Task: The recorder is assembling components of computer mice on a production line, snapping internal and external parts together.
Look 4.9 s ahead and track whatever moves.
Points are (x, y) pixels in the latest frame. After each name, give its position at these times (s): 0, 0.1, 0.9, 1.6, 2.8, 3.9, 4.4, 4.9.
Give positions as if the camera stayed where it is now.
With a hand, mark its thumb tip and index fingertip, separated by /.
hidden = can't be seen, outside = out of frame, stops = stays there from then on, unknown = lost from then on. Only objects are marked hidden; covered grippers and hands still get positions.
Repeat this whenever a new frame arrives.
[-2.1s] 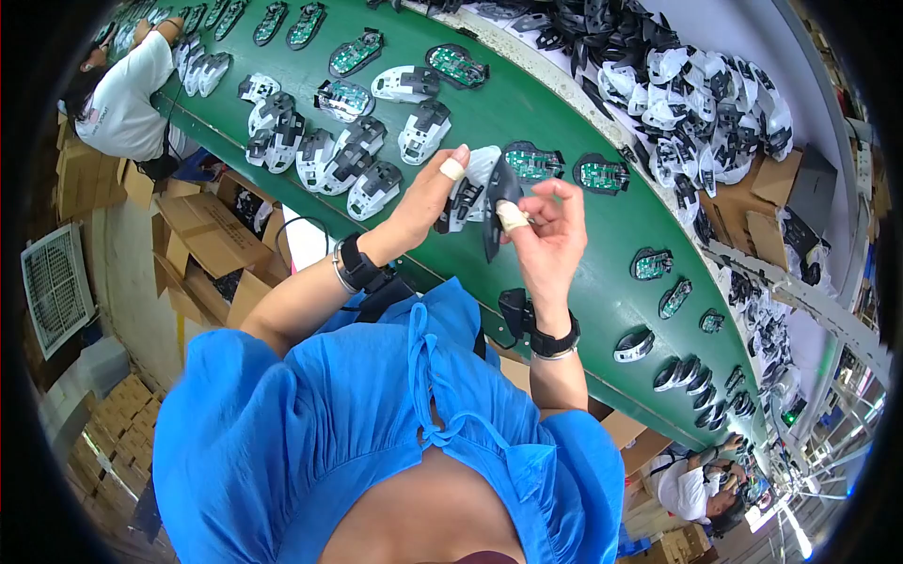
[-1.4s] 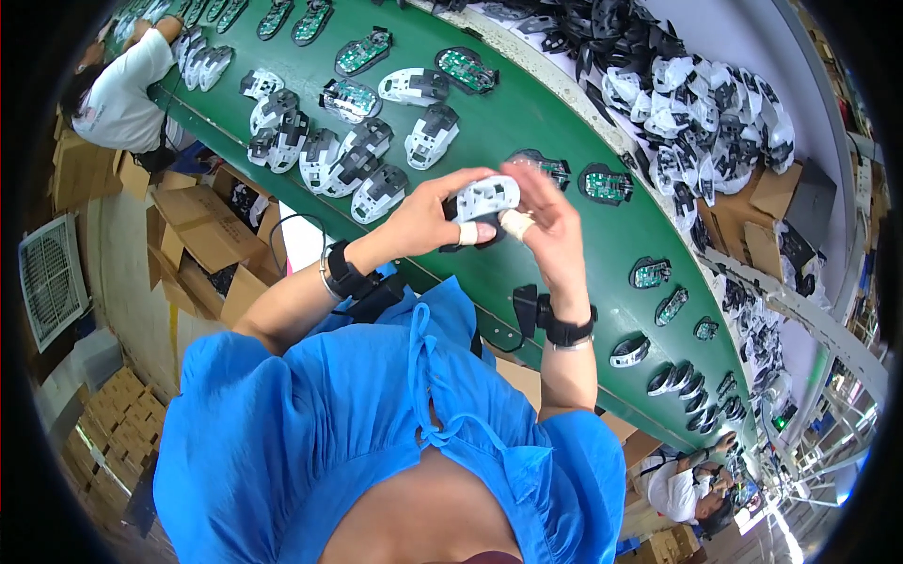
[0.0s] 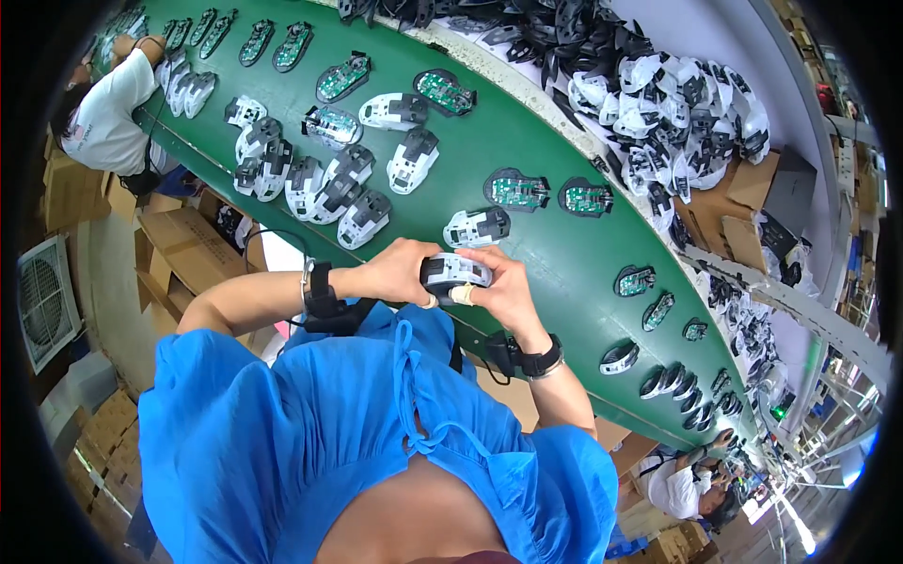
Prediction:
white and black mouse shell: (456, 274) (457, 267) (417, 169) (442, 148) (458, 190) (456, 201) (490, 244) (550, 294)
black mouse side panel: hidden hidden (558, 57) (461, 149) (473, 210) (455, 224) (490, 265) hidden
left hand: (430, 306)/(436, 269) (431, 294)/(440, 256) (426, 168)/(426, 160) (442, 123)/(443, 130) (453, 241)/(448, 156) (425, 240)/(454, 173) (462, 257)/(491, 210) (496, 312)/(530, 307)
right hand: (455, 296)/(458, 252) (461, 286)/(463, 243) (546, 76)/(557, 72) (464, 171)/(484, 135) (489, 207)/(495, 161) (476, 227)/(493, 164) (494, 266)/(521, 225) (555, 283)/(573, 284)

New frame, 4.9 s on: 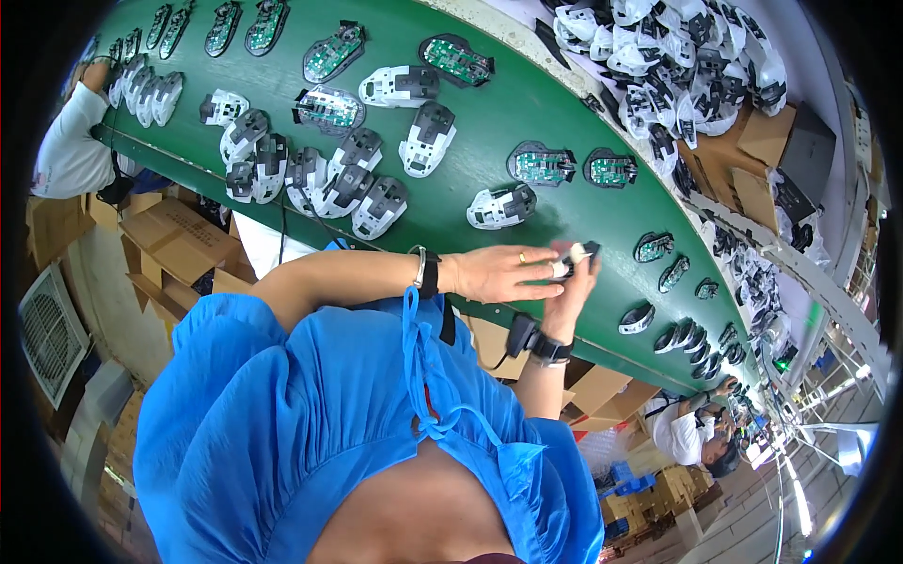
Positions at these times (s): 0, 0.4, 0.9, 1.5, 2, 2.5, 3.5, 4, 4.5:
white and black mouse shell: (571, 259) (560, 244) (558, 254) (606, 266) stops
white and black mouse shell: (501, 206) (501, 206) (501, 206) (476, 217) (458, 219) (445, 162) (440, 117) (381, 262) (317, 134)
black mouse side panel: (550, 42) (550, 42) (550, 42) (550, 42) (512, 42) (414, 248) (255, 274) (250, 378) hidden
left hand: (524, 287)/(559, 283) (542, 282)/(548, 213) (527, 293)/(533, 241) (463, 231)/(482, 200) (448, 219)/(473, 202) (450, 147)/(458, 133) (444, 172)/(432, 113) (381, 317)/(395, 245) (291, 84)/(342, 77)
right hand: (577, 250)/(593, 247) (566, 248)/(604, 215) (568, 242)/(589, 227) (550, 121)/(564, 100) (525, 68)/(535, 61) (510, 180)/(522, 174) (467, 142)/(482, 112) (382, 309)/(387, 213) (319, 155)/(286, 84)

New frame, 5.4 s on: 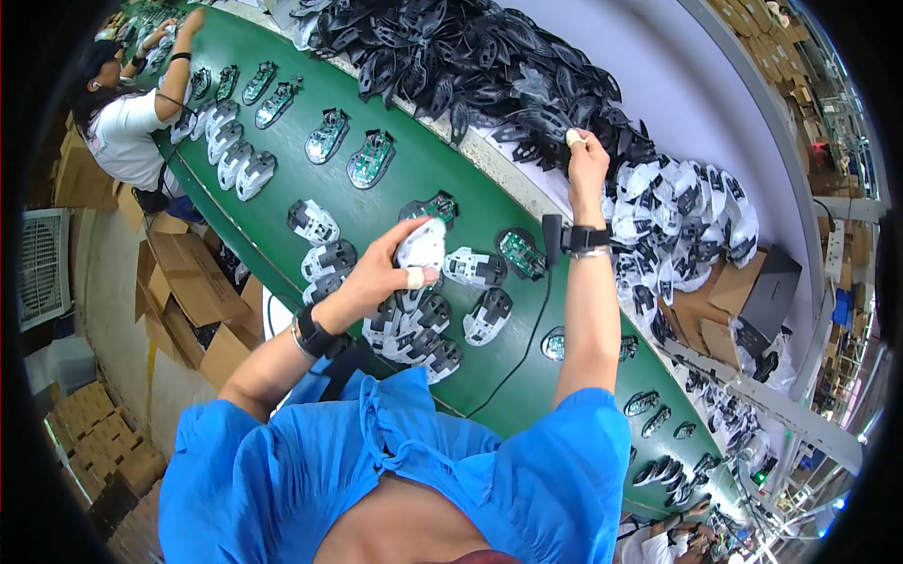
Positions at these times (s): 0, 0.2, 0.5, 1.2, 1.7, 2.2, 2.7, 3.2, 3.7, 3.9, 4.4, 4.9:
white and black mouse shell: (420, 250) (455, 256) (462, 326) (409, 366) (426, 351) (419, 379) (432, 394) (487, 409) (530, 423) (547, 428) stops
black mouse side panel: (553, 130) (537, 163) (519, 238) (512, 318) (448, 326) (440, 358) (438, 376) (483, 396) hidden hidden hidden hidden
black mouse side panel: hidden hidden hidden (516, 189) (516, 189) (516, 189) (516, 189) (516, 189) (516, 189) (517, 188) (542, 196) (509, 315)
left hand: (435, 277)/(436, 226) (461, 275)/(473, 207) (471, 325)/(497, 261) (435, 317)/(449, 289) (446, 304)/(448, 278) (448, 358)/(453, 316) (431, 398)/(438, 346) (468, 406)/(499, 368) (480, 343)/(498, 338) (479, 342)/(507, 333) (479, 324)/(492, 302) (445, 323)/(492, 308)
right hand: (569, 133)/(566, 128) (566, 163)/(565, 161) (534, 252)/(521, 218) (512, 325)/(542, 308) (458, 332)/(481, 309) (457, 351)/(458, 305) (453, 379)/(454, 331) (489, 406)/(513, 386) (555, 302)/(565, 286) (531, 203)/(532, 187) (551, 219)/(547, 205) (504, 318)/(514, 310)

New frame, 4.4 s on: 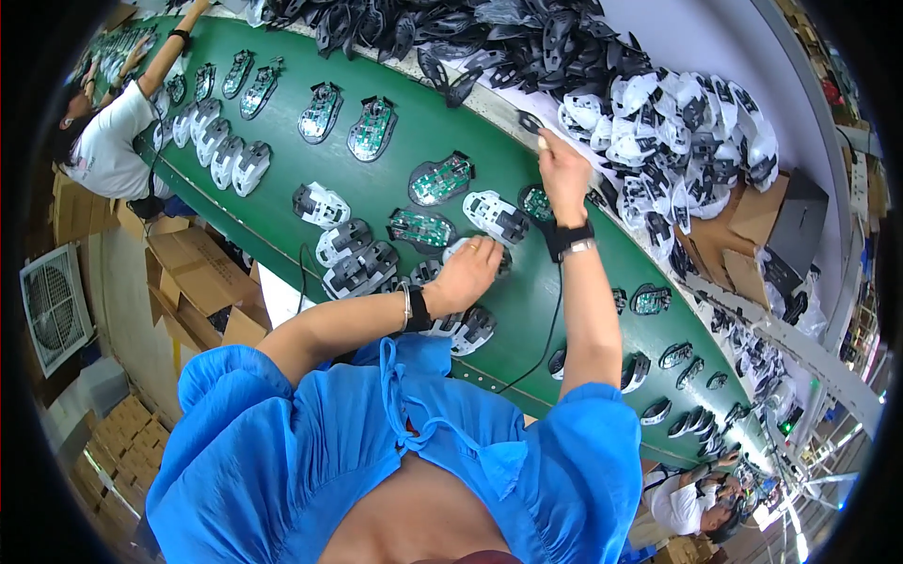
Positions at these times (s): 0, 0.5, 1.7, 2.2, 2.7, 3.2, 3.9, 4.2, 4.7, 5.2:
white and black mouse shell: (477, 257) (463, 282) (377, 288) (382, 315) (421, 305) (457, 221) (391, 212) (399, 211) (381, 226) (403, 292)
black mouse side panel: (532, 124) (506, 250) (413, 272) (418, 315) (429, 309) hidden hidden hidden hidden hidden
black mouse side panel: hidden hidden hidden hidden hidden hidden hidden hidden (574, 62) (496, 261)
left hand: (485, 269)/(496, 244) (442, 269)/(487, 245) (433, 267)/(436, 230) (436, 328)/(431, 261) (429, 326)/(426, 271) (441, 231)/(447, 190) (403, 202)/(410, 205) (411, 203)/(410, 193) (401, 213)/(404, 197) (426, 281)/(437, 229)
right hand: (547, 149)/(541, 136) (504, 256)/(514, 246) (436, 284)/(462, 252) (442, 307)/(440, 248) (452, 300)/(454, 240) (471, 239)/(493, 192) (578, 27)/(615, 34) (537, 41)/(564, 30) (592, 54)/(585, 43) (502, 248)/(506, 215)

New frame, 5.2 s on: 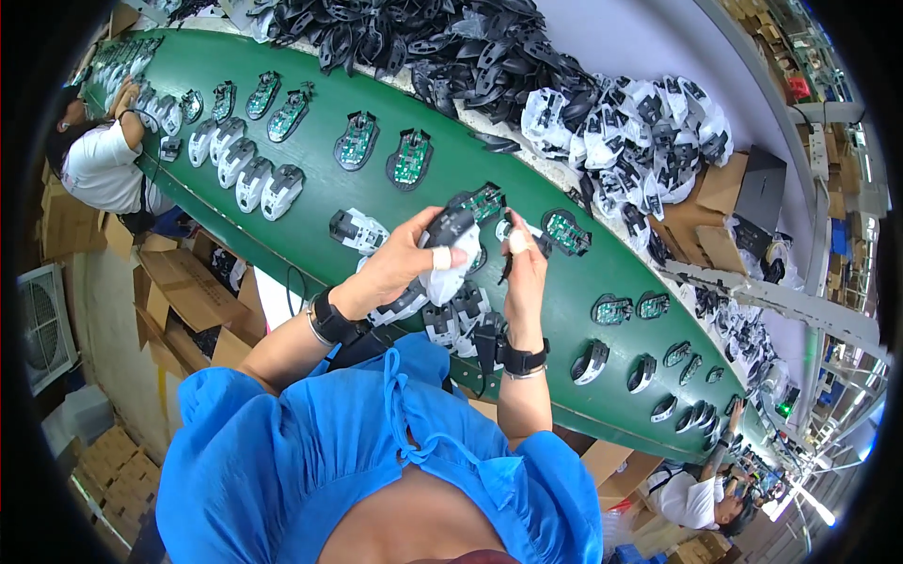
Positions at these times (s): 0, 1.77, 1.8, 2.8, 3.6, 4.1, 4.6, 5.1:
white and black mouse shell: (449, 254) (483, 243) (483, 243) (545, 299) (571, 317) stops
white and black mouse shell: (358, 231) (358, 231) (358, 231) (358, 231) (329, 196) (324, 142) stops
white and black mouse shell: (367, 257) (367, 257) (367, 257) (367, 257) (348, 231) (327, 188) stops
white and black mouse shell: hidden hidden hidden (415, 294) (365, 257) (336, 217) stops
white and black mouse shell: (471, 306) (471, 306) (471, 306) hidden (428, 268) (382, 231) stops
white and black mouse shell: hidden hidden hidden hidden (416, 308) (390, 264) stops
white and black mouse shell: (497, 342) (497, 342) (497, 342) (497, 342) (459, 314) (434, 286) stops
white and black mouse shell: (543, 116) (543, 116) (543, 116) (543, 116) (543, 116) (532, 100) (475, 155) (700, 128)
black mouse side panel: (508, 251) (496, 269) (495, 269) hidden hidden hidden hidden hidden
left hand: (459, 255)/(461, 219) (471, 291)/(474, 225) (473, 293)/(474, 227) (497, 335)/(518, 270) (395, 301)/(428, 308) (365, 264)/(394, 232) (452, 166)/(453, 145) (469, 206)/(466, 174)
right hand: (513, 237)/(514, 211) (507, 265)/(517, 245) (507, 267)/(516, 248) (564, 305)/(566, 291) (440, 328)/(459, 298) (532, 122)/(565, 113) (492, 197)/(507, 178) (690, 152)/(715, 147)

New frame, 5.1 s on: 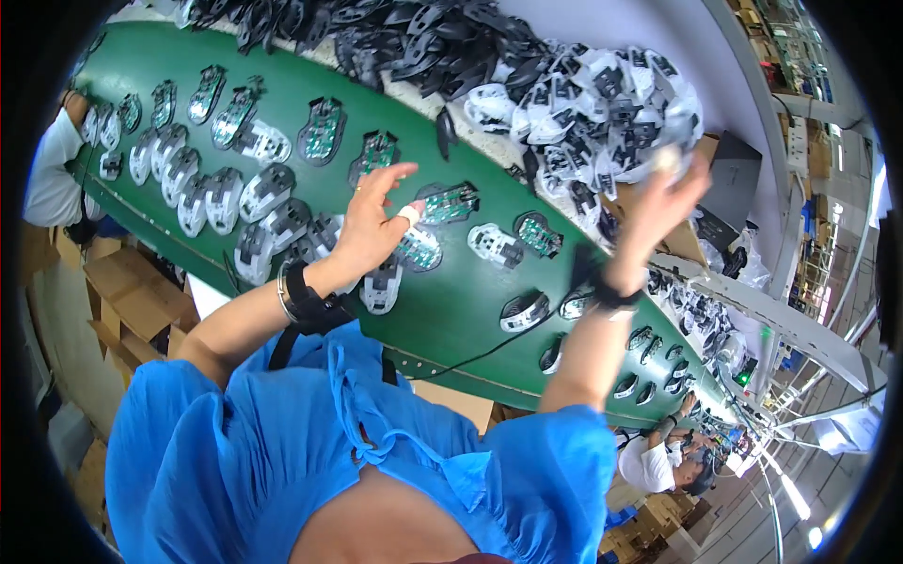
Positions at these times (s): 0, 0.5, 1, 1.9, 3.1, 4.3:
white and black mouse shell: (495, 247) hidden hidden (488, 242) (314, 237) (242, 212)
white and black mouse shell: (677, 134) (699, 112) hidden hidden hidden hidden
black mouse side panel: (446, 131) (450, 125) (477, 146) (517, 282) (356, 235) hidden
left hand: (417, 207)/(414, 172) (380, 276)/(385, 257) (457, 281)/(475, 270) (474, 263)/(474, 222) (339, 277)/(327, 206) (247, 200)/(284, 193)
right hand: (662, 155)/(689, 151) (453, 136)/(468, 114) (474, 165)/(489, 156) (525, 293)/(525, 280) (353, 241)/(355, 231) (311, 120)/(311, 91)

